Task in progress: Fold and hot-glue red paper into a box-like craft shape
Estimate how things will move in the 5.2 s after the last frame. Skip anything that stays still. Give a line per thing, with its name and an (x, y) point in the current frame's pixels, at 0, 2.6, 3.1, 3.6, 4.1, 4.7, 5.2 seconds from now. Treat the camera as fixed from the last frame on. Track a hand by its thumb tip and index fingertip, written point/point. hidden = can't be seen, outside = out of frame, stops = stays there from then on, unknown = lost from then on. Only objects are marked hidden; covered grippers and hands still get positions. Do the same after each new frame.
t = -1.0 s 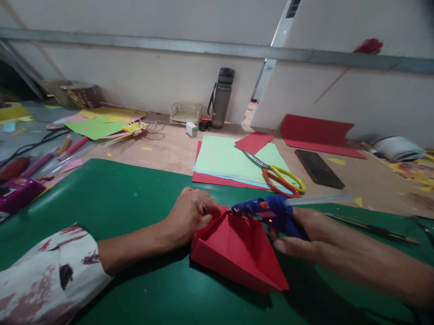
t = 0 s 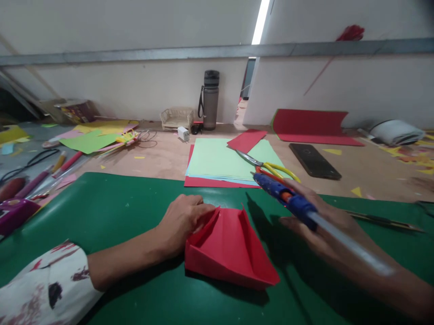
folded red paper box: (229, 248) (219, 251) (209, 245) (209, 245) (215, 249) (218, 253) (233, 248)
blue hot glue gun: (288, 196) (264, 208) stops
left hand: (206, 217)/(215, 215) (197, 252)/(209, 231) (197, 250)/(206, 233) (191, 259)/(204, 237) (200, 258)/(206, 241) (200, 259)/(217, 225) (204, 253)/(214, 231)
right hand: (285, 214)/(280, 186) (226, 236)/(223, 240) (214, 236)/(218, 240) (220, 239)/(222, 244) (227, 245)/(226, 244) (223, 238)/(223, 240) (268, 212)/(262, 208)

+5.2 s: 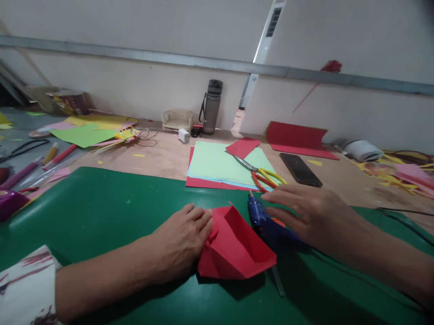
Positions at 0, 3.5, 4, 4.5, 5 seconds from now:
blue hot glue gun: (264, 223) hidden hidden hidden (318, 225)

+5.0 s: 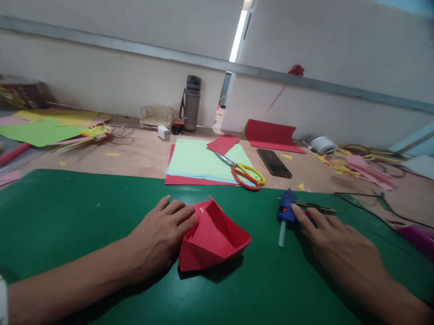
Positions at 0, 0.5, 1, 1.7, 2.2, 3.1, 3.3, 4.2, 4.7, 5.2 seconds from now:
left hand: (188, 238)/(200, 221) (192, 222)/(192, 223) (202, 214)/(218, 198) (206, 208)/(207, 212) (201, 209)/(202, 216) (197, 226)/(199, 220) (194, 227)/(201, 215) (192, 231)/(201, 218) (194, 223)/(200, 213) (193, 219)/(198, 210)
right hand: (326, 230)/(296, 209) (234, 214)/(240, 226) (240, 230)/(225, 227) (237, 237)/(219, 225) (239, 238)/(219, 232) (223, 230)/(210, 219) (220, 228)/(208, 218) (224, 225)/(201, 216) (217, 223)/(201, 213) (213, 213)/(205, 211)

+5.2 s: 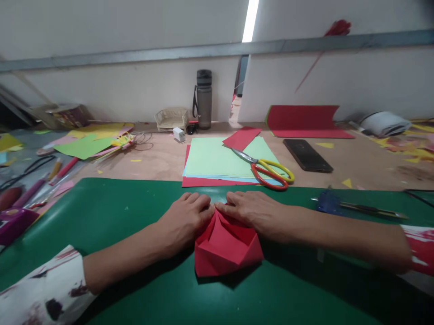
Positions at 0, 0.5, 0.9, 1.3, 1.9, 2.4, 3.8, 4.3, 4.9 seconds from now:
folded red paper box: (227, 244) (225, 239) (225, 244) (233, 233) (232, 200) (234, 201) (228, 204) (225, 211) (241, 231)
left hand: (210, 224)/(215, 213) (199, 228)/(216, 228) (187, 232)/(208, 242) (199, 207)/(198, 186) (217, 191)/(225, 191) (221, 192)/(231, 196) (224, 203)/(227, 202) (224, 206)/(226, 201) (229, 226)/(224, 235)
right hand: (230, 219)/(223, 215) (245, 233)/(227, 229) (269, 231)/(246, 221) (254, 271)/(258, 281) (274, 210)/(270, 185) (242, 247)/(237, 225) (230, 234)/(216, 222) (233, 255)/(224, 225) (251, 217)/(240, 205)

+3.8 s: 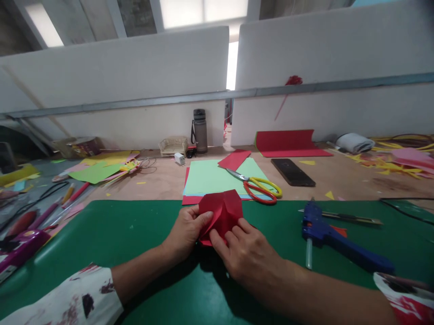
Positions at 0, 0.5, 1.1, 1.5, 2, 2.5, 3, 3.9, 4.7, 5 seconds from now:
folded red paper box: (221, 215) (218, 219) (232, 236) (235, 233) (215, 216) (218, 216) stops
left hand: (217, 213)/(220, 213) (217, 215)/(219, 212) (221, 232)/(218, 242) (221, 238)/(209, 258) (214, 218)/(220, 236) (217, 222)/(219, 242) (216, 235)/(214, 247) (212, 242)/(212, 251) (210, 235)/(214, 240) (208, 236)/(213, 240)
right hand: (224, 242)/(212, 233) (224, 255)/(216, 229) (239, 222)/(231, 214) (238, 217)/(233, 210) (224, 255)/(222, 244) (214, 249)/(223, 259) (217, 246)/(221, 256) (217, 244)/(220, 255) (221, 242)/(221, 249) (220, 245)/(218, 252)

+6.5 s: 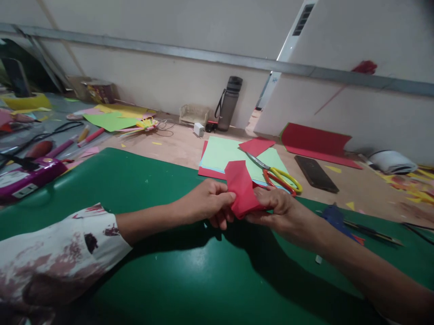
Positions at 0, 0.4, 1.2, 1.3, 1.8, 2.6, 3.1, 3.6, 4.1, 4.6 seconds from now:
left hand: (237, 196)/(237, 210) (235, 208)/(240, 216) (234, 209)/(239, 213) (235, 208)/(238, 213) (232, 205)/(239, 208) (228, 208)/(231, 219) (223, 209)/(226, 219) (220, 207)/(222, 217) (218, 207)/(222, 217) (224, 203)/(231, 211)
right hand: (242, 216)/(245, 225) (243, 216)/(243, 226) (242, 218)/(240, 220) (243, 218)/(242, 220) (241, 222)/(239, 216) (238, 213)/(242, 222) (233, 205)/(244, 221) (235, 206)/(232, 191) (243, 198)/(233, 200) (242, 195)/(242, 201)

